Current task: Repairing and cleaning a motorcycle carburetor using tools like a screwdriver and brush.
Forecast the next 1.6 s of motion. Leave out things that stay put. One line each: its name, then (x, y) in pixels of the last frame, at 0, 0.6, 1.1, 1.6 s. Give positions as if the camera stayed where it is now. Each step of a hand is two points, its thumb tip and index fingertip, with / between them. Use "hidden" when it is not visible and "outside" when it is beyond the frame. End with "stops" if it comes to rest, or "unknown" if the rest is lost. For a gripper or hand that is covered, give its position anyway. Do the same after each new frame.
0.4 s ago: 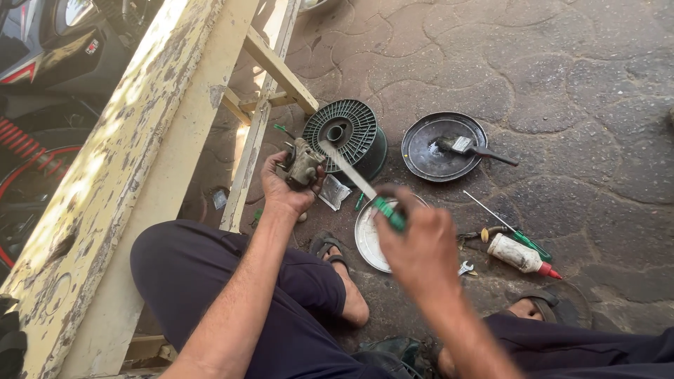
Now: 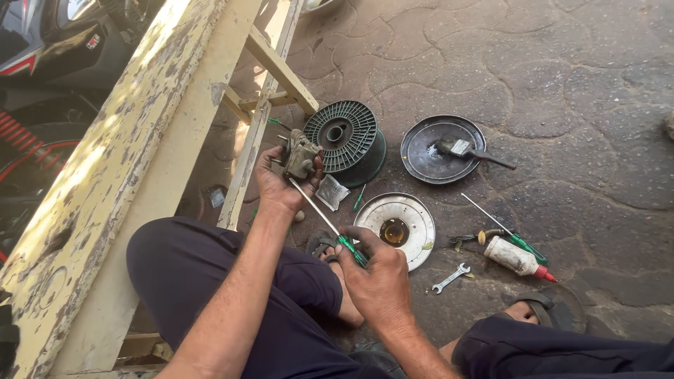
metal carburetor: (301, 158) (298, 157) (295, 159) (287, 155)
large green-handled screwdriver: (331, 225) (329, 233) (438, 228) (459, 236)
left hand: (277, 147)/(305, 143) (275, 146)/(292, 141) (272, 146)/(288, 142) (250, 135)/(300, 136)
right hand: (340, 247)/(342, 231) (340, 257)/(342, 242) (435, 242)/(443, 236) (525, 237)/(528, 233)

